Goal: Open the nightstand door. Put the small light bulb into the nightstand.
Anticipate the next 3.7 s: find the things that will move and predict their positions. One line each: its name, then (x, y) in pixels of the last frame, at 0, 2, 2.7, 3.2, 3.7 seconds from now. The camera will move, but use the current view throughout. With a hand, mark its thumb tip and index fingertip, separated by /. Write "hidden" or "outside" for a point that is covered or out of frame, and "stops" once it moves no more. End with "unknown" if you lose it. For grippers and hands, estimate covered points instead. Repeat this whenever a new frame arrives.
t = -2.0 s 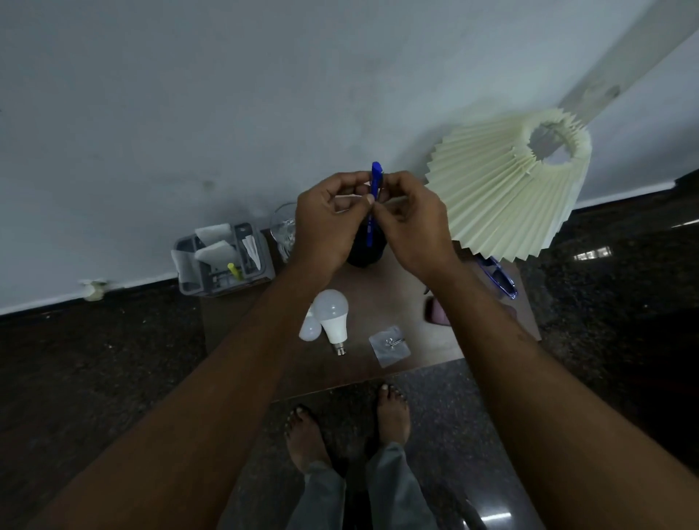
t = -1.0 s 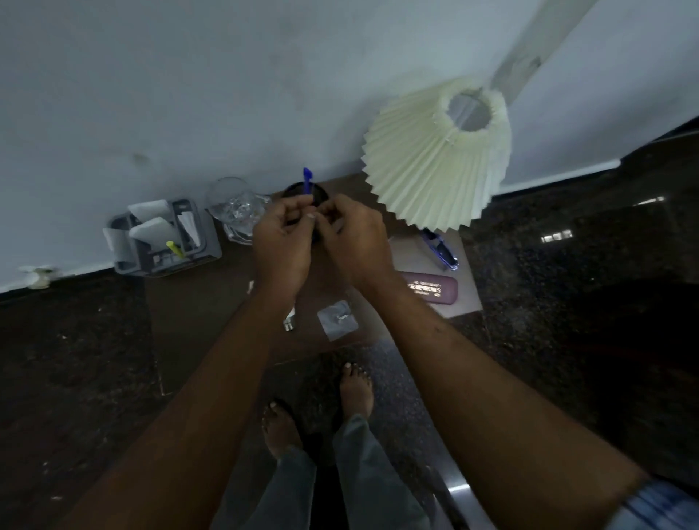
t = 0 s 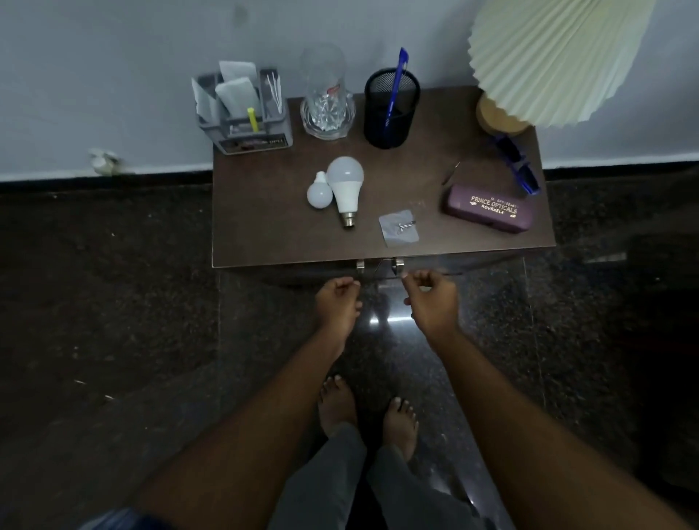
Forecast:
brown nightstand door: (306, 275) (260, 403) (256, 439) (244, 426) (244, 426)
brown nightstand door: (457, 264) (530, 357) (533, 340) stops
left hand: (354, 284)/(354, 281) (266, 400)/(251, 384) (272, 381)/(243, 361) (307, 290)/(308, 278) (306, 204)/(302, 189)
right hand: (403, 274)/(406, 282) (524, 396)/(527, 375) (471, 358)/(489, 332) (357, 299)/(359, 284) (319, 211)/(312, 191)

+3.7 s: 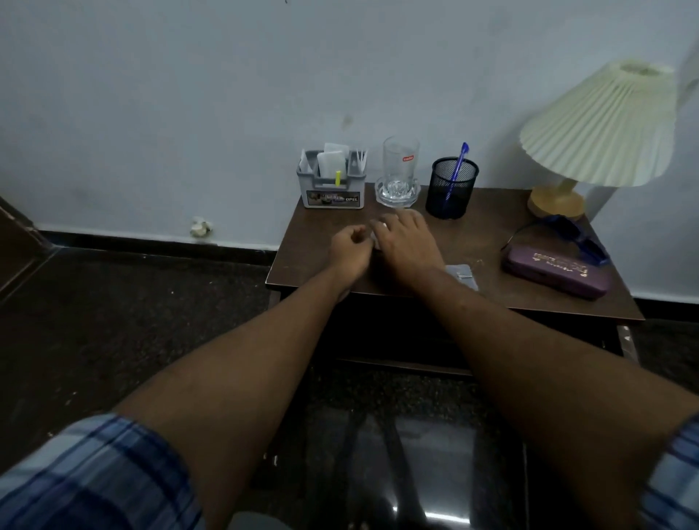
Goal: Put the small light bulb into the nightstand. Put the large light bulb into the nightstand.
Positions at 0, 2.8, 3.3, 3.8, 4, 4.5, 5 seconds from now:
left hand: (369, 239)/(367, 230) (335, 325)/(342, 320) (360, 326)/(368, 322) (388, 283)/(394, 274) (390, 269)/(395, 262) (387, 259)/(387, 250) (391, 259)/(388, 250)

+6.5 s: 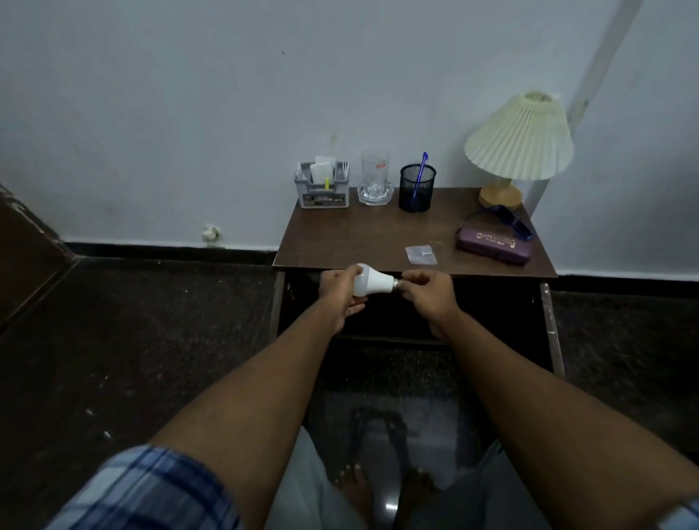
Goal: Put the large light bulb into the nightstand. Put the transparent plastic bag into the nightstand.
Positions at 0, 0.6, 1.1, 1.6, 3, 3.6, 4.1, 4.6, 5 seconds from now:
large white light bulb: (372, 281) (371, 299) (348, 288) (338, 285) (355, 282) stops
left hand: (360, 269)/(356, 274) (355, 298)/(352, 296) (345, 293)/(330, 296) (336, 296)/(325, 294) (365, 293)/(359, 293) (412, 259)/(409, 252) (417, 261)/(407, 246) (404, 261)/(404, 260) (404, 261)/(409, 261)
right hand: (396, 286)/(399, 279) (391, 302)/(396, 299) (367, 288)/(368, 289) (357, 280)/(352, 285) (383, 290)/(386, 291) (432, 259)/(442, 255) (428, 258)/(434, 254) (430, 256)/(429, 251) (430, 262)/(429, 251)

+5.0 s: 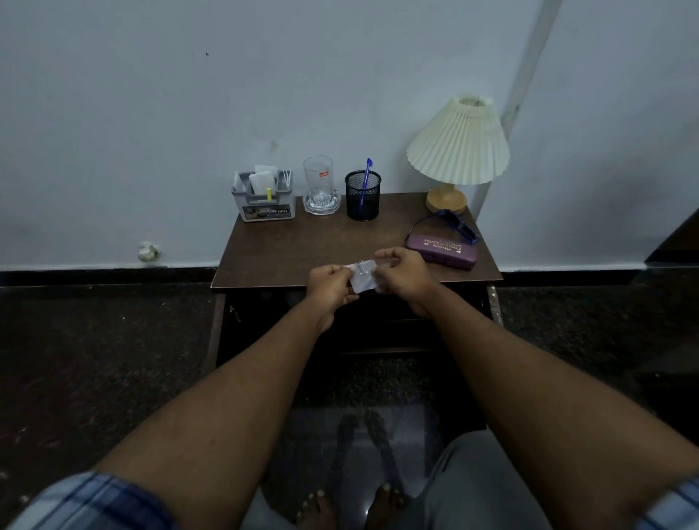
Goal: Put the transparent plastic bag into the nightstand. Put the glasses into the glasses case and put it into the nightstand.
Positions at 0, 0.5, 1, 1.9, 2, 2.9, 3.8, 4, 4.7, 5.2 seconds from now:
small transparent plastic bag: (363, 275) (370, 287) (366, 317) hidden hidden hidden hidden hidden hidden hidden
left hand: (351, 274)/(356, 274) (356, 290)/(358, 288) (354, 326)/(355, 325) (347, 313)/(345, 313) (347, 312)/(346, 314) (352, 315)/(350, 314) (346, 310)/(355, 309) (349, 307)/(359, 306) (391, 285)/(401, 284) (386, 277)/(392, 272)
right hand: (378, 273)/(376, 262) (382, 284)/(384, 283) (376, 324)/(377, 320) (376, 300)/(387, 302) (373, 302)/(385, 305) (369, 302)/(378, 304) (389, 301)/(394, 312) (399, 295)/(402, 305) (451, 250)/(450, 255) (466, 230)/(469, 228)

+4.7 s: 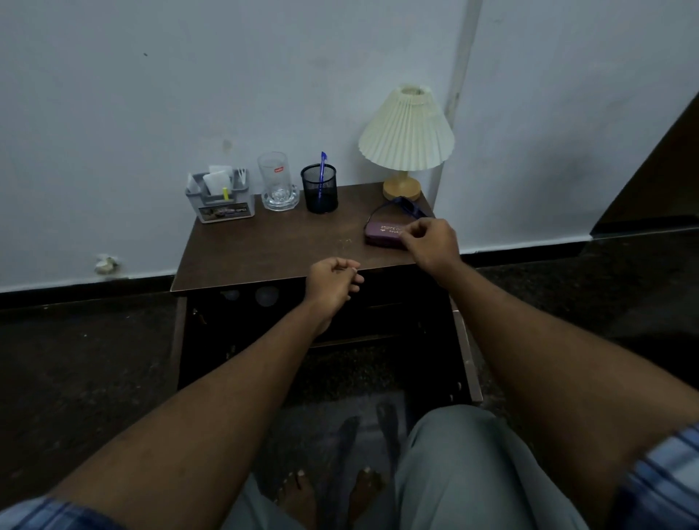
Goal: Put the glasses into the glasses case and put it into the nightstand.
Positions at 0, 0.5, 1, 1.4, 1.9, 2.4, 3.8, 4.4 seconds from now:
blue sunglasses: (411, 208) (412, 209) (410, 196) (352, 234) (330, 263) (328, 256) (301, 255) (310, 253)
left hand: (349, 271)/(358, 268) (346, 265)/(351, 259) (339, 265)/(346, 259) (312, 256)/(305, 241) (304, 270)/(304, 258) (302, 259)/(303, 249) (314, 258)/(310, 252) (283, 256)/(280, 255)
right hand: (402, 233)/(403, 238) (419, 214)/(423, 212) (417, 206)/(424, 203) (368, 242)/(366, 240) (351, 270)/(349, 272) (346, 257)/(344, 259) (327, 244)/(326, 246) (333, 246)/(333, 239)

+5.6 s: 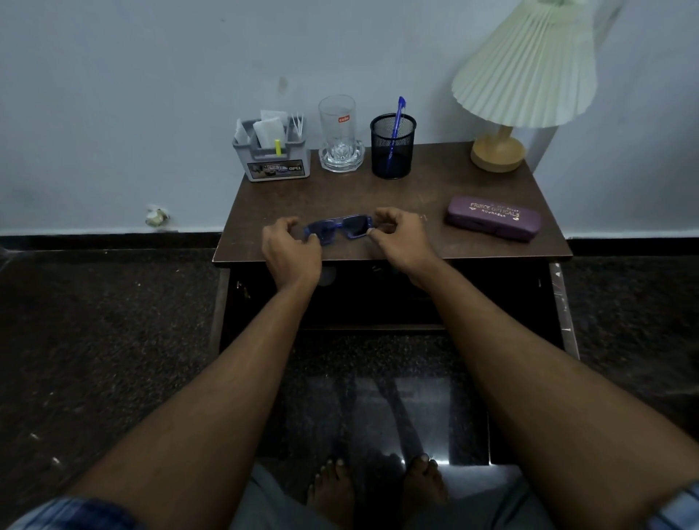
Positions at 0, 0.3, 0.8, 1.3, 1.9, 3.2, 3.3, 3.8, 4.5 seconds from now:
purple glasses case: (493, 217) (493, 217) (493, 217) (492, 214) (468, 223) (345, 260) (344, 266) (344, 284) (346, 286)
left hand: (313, 235)/(298, 221) (340, 225)/(332, 212) (431, 241)/(422, 218) (464, 236)/(434, 203) (459, 243)/(428, 212) (346, 284)/(329, 249) (344, 290)/(324, 244) (340, 315)/(318, 255) (340, 317)/(321, 254)
right hand: (372, 233)/(378, 214) (388, 221)/(393, 204) (464, 213)/(473, 189) (491, 233)/(506, 199) (477, 242)/(481, 210) (352, 263)/(352, 248) (350, 254)/(352, 246) (343, 231)/(351, 237) (342, 232)/(336, 222)

